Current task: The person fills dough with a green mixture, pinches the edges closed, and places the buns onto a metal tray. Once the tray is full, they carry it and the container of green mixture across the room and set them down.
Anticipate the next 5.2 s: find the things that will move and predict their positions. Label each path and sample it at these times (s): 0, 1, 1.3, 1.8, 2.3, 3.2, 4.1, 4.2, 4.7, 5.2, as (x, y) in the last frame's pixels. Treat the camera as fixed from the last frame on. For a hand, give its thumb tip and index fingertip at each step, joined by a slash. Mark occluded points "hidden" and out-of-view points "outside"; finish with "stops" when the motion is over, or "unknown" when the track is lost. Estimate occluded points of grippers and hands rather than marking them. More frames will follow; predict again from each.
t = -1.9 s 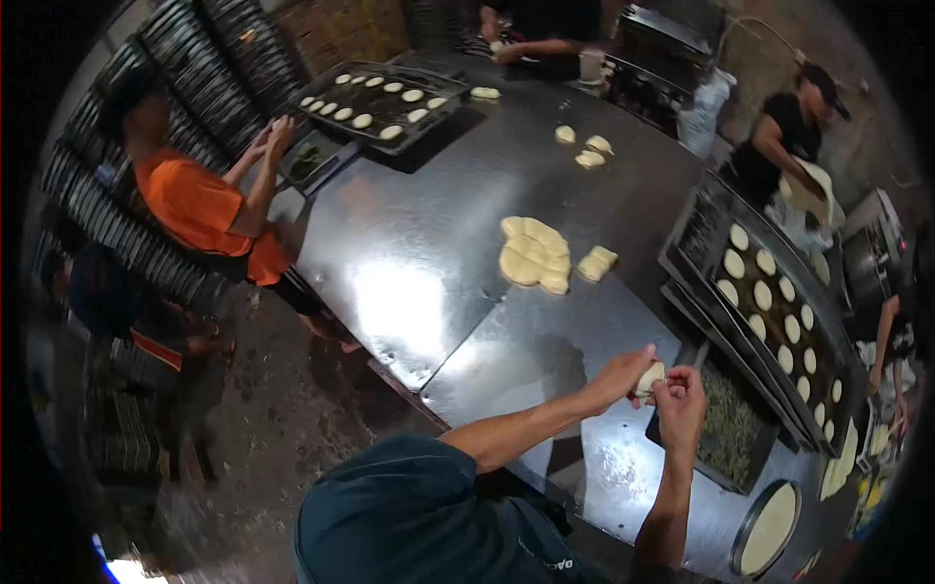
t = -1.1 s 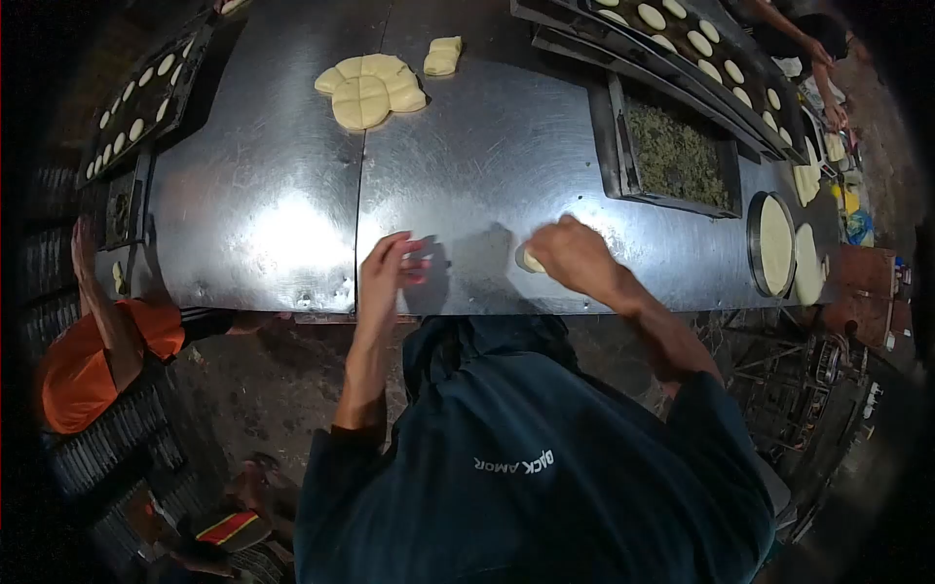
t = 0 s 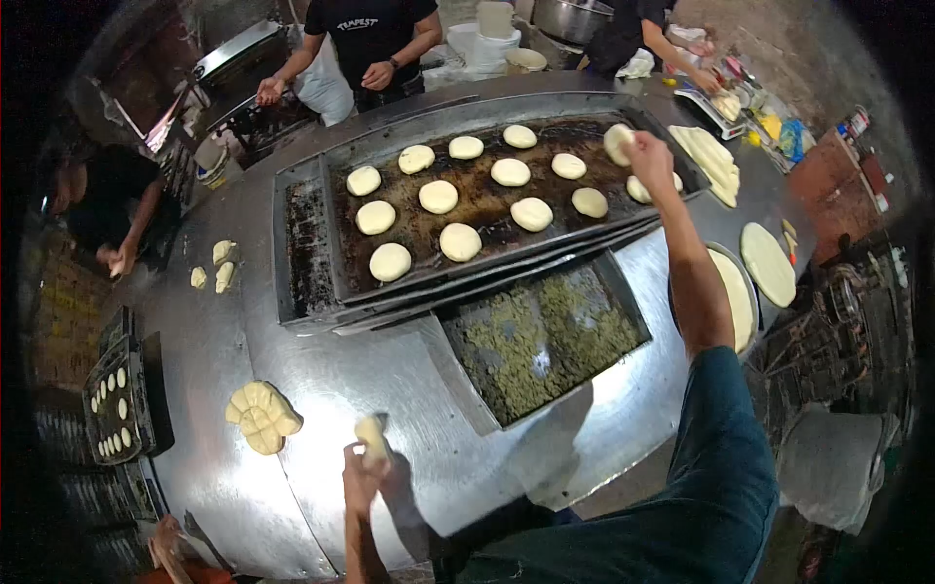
filled dough bun: (619, 143) (605, 158) stops
filled dough bun: (373, 441) (294, 527) (302, 527) (388, 480) (392, 475) (498, 357) (432, 420) (402, 436) (338, 509) (438, 532)
filled dough bun: (367, 426) (372, 456) stops
left hand: (380, 460)/(362, 445) (281, 526)/(280, 511) (291, 528)/(303, 523) (391, 476)/(396, 465) (382, 476)/(380, 457) (490, 343)/(502, 339) (407, 391)/(436, 387) (381, 397)/(417, 404) (319, 485)/(352, 484) (357, 550)/(362, 537)
right hand: (624, 146)/(629, 140) (328, 517)/(324, 492) (300, 535)/(305, 529) (481, 446)/(480, 432) (582, 326)/(582, 323) (514, 351)/(508, 335) (445, 406)/(444, 388) (417, 439)/(412, 425) (348, 506)/(330, 494) (451, 537)/(442, 533)

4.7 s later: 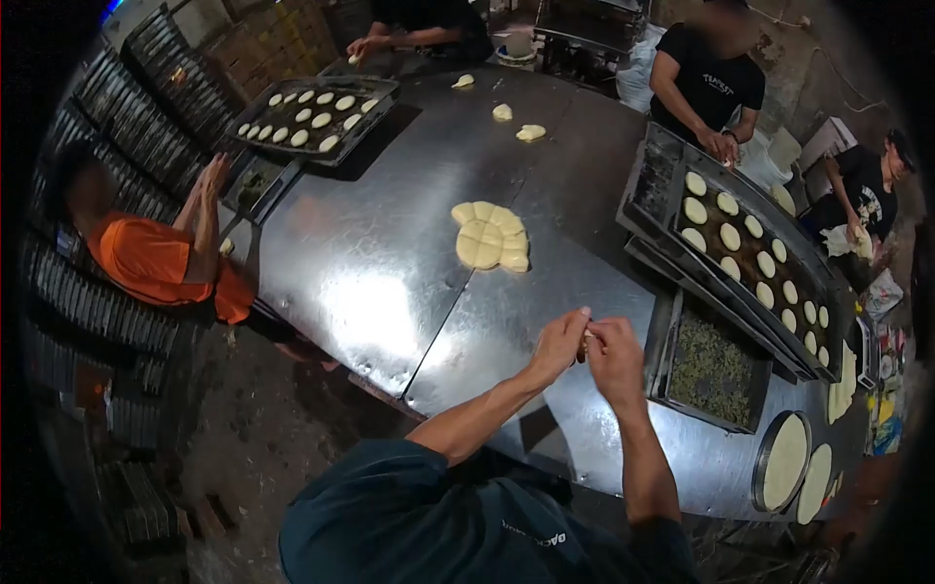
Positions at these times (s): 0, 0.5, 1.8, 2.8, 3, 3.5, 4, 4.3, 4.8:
filled dough bun: (587, 336) (563, 430) (833, 268) (840, 274) stops
filled dough bun: (565, 339) (565, 339) (544, 355) (618, 343) (575, 341) (484, 361) (579, 323) (682, 331) (702, 341)
left hand: (583, 310)/(589, 333) (490, 390)/(496, 386) (560, 355)/(548, 348) (601, 322)/(607, 329) (564, 342)/(572, 344) (484, 360)/(487, 350) (589, 320)/(591, 320) (686, 323)/(689, 329) (713, 335)/(713, 334)
right hand: (590, 341)/(593, 321) (567, 443)/(564, 435) (828, 274)/(832, 274) (650, 322)/(636, 334) (574, 381)/(576, 367) (691, 367)/(694, 364) (691, 349)/(692, 343) (710, 338)/(711, 328) (720, 342)/(722, 330)

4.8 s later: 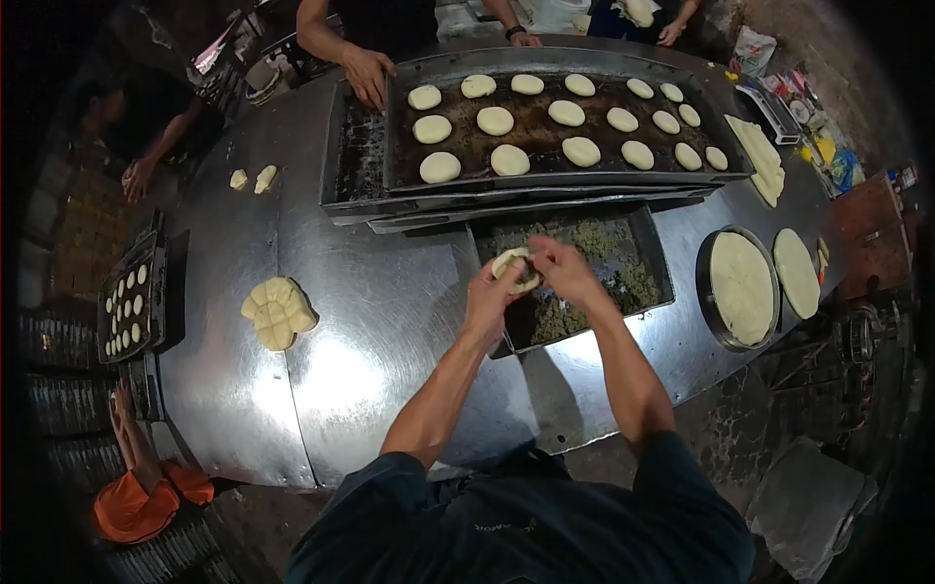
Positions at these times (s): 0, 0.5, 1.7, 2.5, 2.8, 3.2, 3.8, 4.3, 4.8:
filled dough bun: (514, 270) (500, 297) (429, 434) (444, 449) (396, 203) (383, 176) stops
filled dough bun: hidden hidden hidden (302, 323) (309, 331) (358, 399) (388, 382) (375, 414) (396, 390)
left hand: (514, 262)/(520, 255) (481, 312)/(483, 279) (354, 456)/(360, 442) (295, 321)/(297, 336) (312, 336)/(314, 344) (345, 396)/(350, 382) (364, 387)/(380, 385) (370, 414)/(375, 402) (391, 390)/(393, 380)
right hand: (536, 257)/(533, 238) (514, 306)/(508, 292) (426, 454)/(421, 450) (437, 453)/(437, 434) (387, 227)/(386, 198) (330, 286)/(339, 278) (397, 401)/(403, 394) (573, 232)/(579, 220) (541, 233)/(541, 226)

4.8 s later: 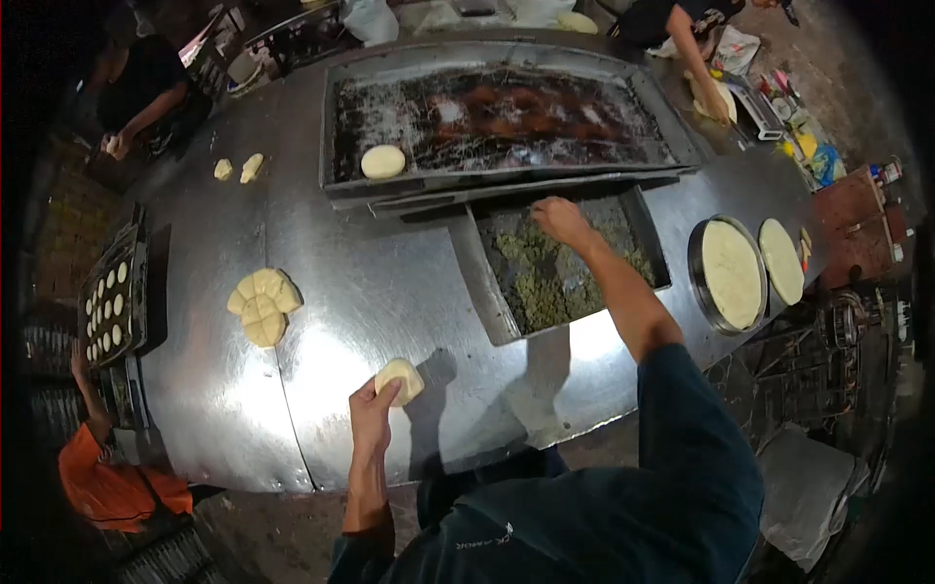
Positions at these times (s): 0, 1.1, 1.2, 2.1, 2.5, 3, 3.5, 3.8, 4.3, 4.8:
filled dough bun: (399, 383) (521, 237) (523, 249) (521, 262) (383, 327) (402, 427) (405, 452) (439, 428) (388, 111) (380, 122)
filled dough bun: hidden hidden hidden hidden (272, 329) (272, 329) (300, 355) (308, 425) (350, 432) (370, 488)
left hand: (393, 382)/(394, 372) (524, 239)/(532, 236) (525, 240)/(532, 237) (502, 235)/(524, 244) (340, 319)/(381, 316) (338, 396)/(352, 401) (296, 363)/(289, 361) (304, 424)/(298, 407) (340, 429)/(342, 419) (358, 490)/(365, 485)
right hand: (540, 220)/(539, 213) (548, 261)/(546, 235) (555, 258)/(555, 224) (544, 254)/(548, 236) (386, 340)/(381, 325) (401, 446)/(388, 442) (365, 419)/(346, 393) (425, 434)/(423, 408) (386, 123)/(386, 110) (346, 100)/(340, 83)

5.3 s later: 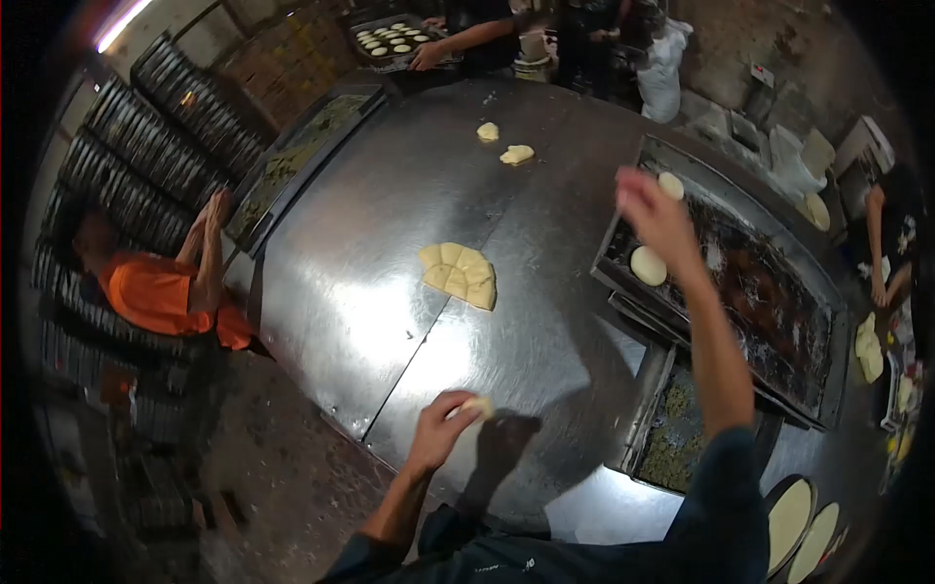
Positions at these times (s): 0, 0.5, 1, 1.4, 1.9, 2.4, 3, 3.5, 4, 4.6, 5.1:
filled dough bun: (478, 407) (554, 446) (497, 422) (513, 419) (684, 415) (699, 401) (708, 401) (705, 421) (722, 442) (645, 426) (499, 488)
left hand: (476, 412)/(475, 402) (540, 417)/(545, 430) (496, 423)/(504, 413) (509, 415)/(518, 409) (683, 400)/(687, 405) (701, 402)/(704, 401) (709, 400)/(712, 400) (715, 424)/(717, 415) (734, 428)/(739, 421) (641, 395)/(652, 423) (458, 466)/(470, 470)
right hand: (621, 208)/(622, 182) (577, 424)/(569, 432) (663, 454)/(675, 459) (678, 431)/(683, 422) (700, 427)/(704, 414) (701, 431)/(719, 411) (714, 424)/(718, 413) (718, 423)/(718, 415) (740, 450)/(750, 434) (654, 442)/(666, 424) (501, 503)/(499, 493)

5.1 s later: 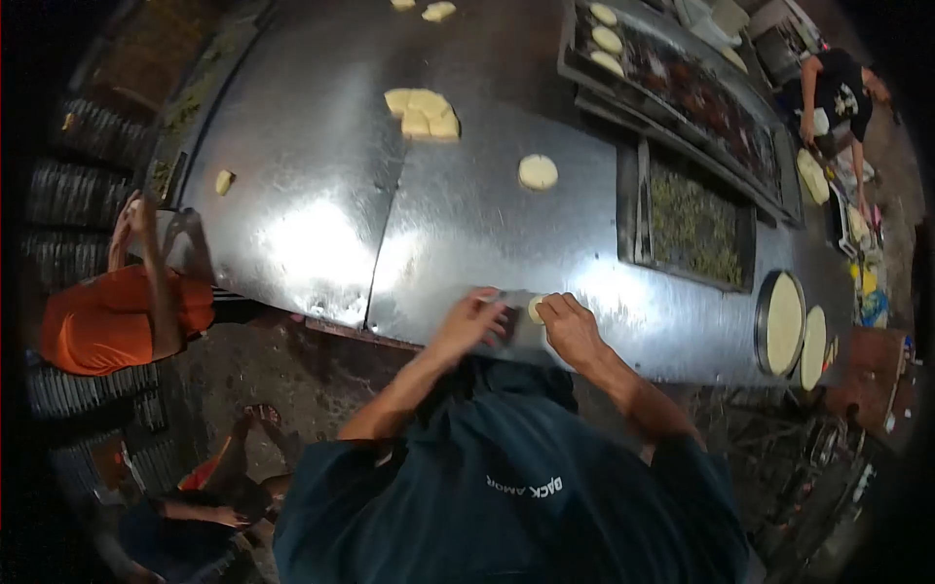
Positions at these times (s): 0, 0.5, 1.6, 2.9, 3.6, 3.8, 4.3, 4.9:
filled dough bun: (538, 308) (535, 324) (736, 123) (720, 137) stops
filled dough bun: (538, 172) (538, 172) (690, 101) (676, 102) stops
piece of dough: hidden hidden hidden (463, 208) (573, 216) (557, 233) (533, 257) (583, 207)
left hand: (491, 293)/(501, 298) (384, 285)/(391, 281) (699, 95)/(688, 87) (459, 210)/(456, 189) (545, 214)/(560, 216) (556, 231)/(560, 229) (532, 249)/(532, 241) (583, 200)/(582, 201)
right hand: (549, 321)/(544, 308) (506, 272)/(511, 238) (744, 137)/(746, 129) (547, 210)/(552, 195) (579, 235)/(581, 238) (681, 245)/(677, 239) (683, 242)/(685, 240) (676, 228)/(676, 224)

